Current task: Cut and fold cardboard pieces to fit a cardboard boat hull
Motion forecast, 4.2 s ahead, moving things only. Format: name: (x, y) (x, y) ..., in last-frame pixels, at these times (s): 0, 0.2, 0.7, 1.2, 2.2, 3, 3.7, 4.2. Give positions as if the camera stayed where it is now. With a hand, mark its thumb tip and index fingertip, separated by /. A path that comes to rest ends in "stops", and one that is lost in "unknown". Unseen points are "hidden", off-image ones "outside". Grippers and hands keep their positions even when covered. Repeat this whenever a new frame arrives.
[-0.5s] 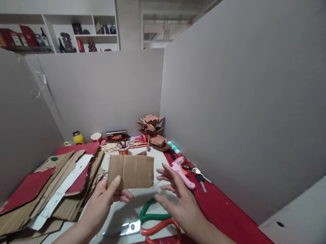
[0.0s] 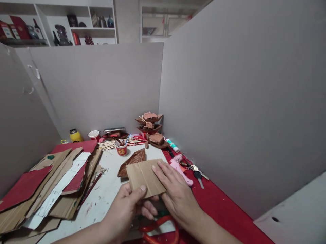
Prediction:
small red-and-brown cardboard piece with gold lettering: (146, 178) (161, 164) (164, 169) (158, 188) (151, 224) (153, 232) (148, 243) (156, 218)
brown cardboard boat hull: (131, 163) (131, 163) (133, 166) (142, 172) stops
left hand: (150, 186)/(153, 189) (131, 162)/(141, 165) (129, 172)/(128, 170) (118, 173)/(133, 200) (136, 211)/(145, 201) (141, 217)/(147, 204) (140, 235)/(152, 218) (146, 205)/(141, 189)
right hand: (166, 186)/(152, 168) (164, 175)/(156, 165) (164, 172)/(159, 164) (158, 193)/(148, 181) (164, 203)/(155, 202) (170, 215)/(156, 211) (162, 230)/(140, 221) (174, 241)/(150, 210)

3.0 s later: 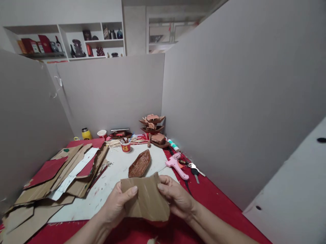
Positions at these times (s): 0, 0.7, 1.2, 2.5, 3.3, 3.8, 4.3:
small red-and-brown cardboard piece with gold lettering: (146, 198) (141, 204) (147, 187) (146, 192) (140, 195) (142, 193) (142, 203)
left hand: (137, 187)/(143, 182) (134, 194)/(145, 190) (140, 177)/(139, 171) (129, 172)/(140, 176) (123, 173)/(122, 178) (123, 172)/(128, 180) (120, 170)/(122, 186)
right hand: (158, 186)/(149, 186) (152, 197)/(137, 194) (158, 197)/(144, 183) (149, 191)/(144, 185) (148, 194)/(140, 186) (149, 189)/(142, 183) (150, 203)/(138, 195)

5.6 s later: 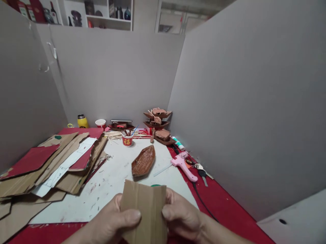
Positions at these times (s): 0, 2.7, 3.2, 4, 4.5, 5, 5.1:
small red-and-brown cardboard piece with gold lettering: (145, 213) (152, 151) (137, 163) (137, 169) (138, 177) (147, 200) (146, 203)
left hand: (141, 215)/(155, 202) (111, 158)/(114, 159) (126, 160)/(124, 159) (130, 164)/(130, 164) (131, 174)/(136, 164) (146, 210)/(153, 198) (146, 215)/(151, 208)
right hand: (167, 217)/(145, 206) (152, 152)/(145, 155) (145, 164)/(133, 157) (144, 161)/(135, 155) (160, 160)/(153, 156) (161, 194)/(158, 197) (158, 199)/(154, 200)

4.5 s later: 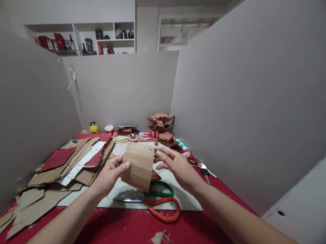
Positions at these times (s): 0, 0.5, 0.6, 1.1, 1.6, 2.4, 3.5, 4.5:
small red-and-brown cardboard piece with gold lettering: (138, 166) (144, 180) (143, 183) (143, 186) (145, 207) (149, 215) (153, 229) (145, 207)
left hand: (132, 162)/(137, 157) (143, 186)/(149, 181) (142, 189)/(147, 187) (140, 185)/(143, 185) (136, 177)/(134, 191) (143, 191)/(143, 205) (147, 208)/(158, 225) (140, 184)/(150, 186)
right hand: (155, 152)/(151, 151) (153, 175)/(154, 180) (152, 178)/(150, 182) (150, 183)/(148, 181) (150, 204)/(154, 206) (150, 197)/(153, 202) (161, 235)/outside (148, 211)/(155, 224)

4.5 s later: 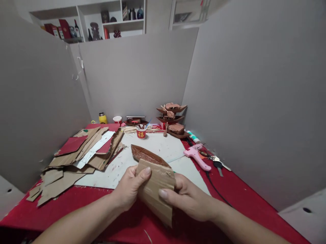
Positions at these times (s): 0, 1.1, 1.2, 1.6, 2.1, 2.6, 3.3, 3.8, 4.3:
small red-and-brown cardboard piece with gold lettering: (156, 190) (158, 195) (158, 195) (162, 196) (155, 198) (157, 199) (146, 157) (156, 166) (172, 179)
left hand: (151, 169)/(161, 172) (152, 174)/(158, 176) (152, 173)/(159, 175) (157, 175)/(168, 179) (153, 171)/(159, 181) (149, 166)/(156, 173) (142, 159)/(143, 165) (153, 165)/(149, 177) (161, 169)/(159, 167)
right hand: (160, 194)/(165, 205) (162, 192)/(148, 174) (162, 193)/(148, 177) (166, 202)/(155, 191) (163, 189)/(162, 193) (166, 177)/(162, 180) (179, 149)/(164, 146) (163, 167)/(155, 165) (169, 167)/(162, 168)

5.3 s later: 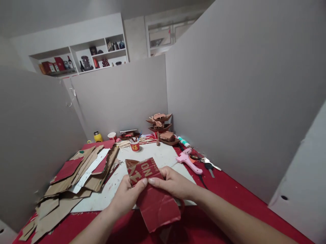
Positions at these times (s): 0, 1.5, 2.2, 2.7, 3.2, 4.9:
small red-and-brown cardboard piece with gold lettering: (152, 194) (152, 194) (148, 184) (148, 182) (148, 182) hidden
left hand: (149, 178)/(150, 184) (150, 188)/(156, 189) (148, 184)/(153, 191) (147, 186)/(154, 188) (149, 187)/(156, 190) unknown
right hand: (150, 180)/(149, 189) (149, 180)/(143, 182) (149, 175)/(145, 178) (148, 184)/(146, 181) (150, 183)/(150, 179) unknown

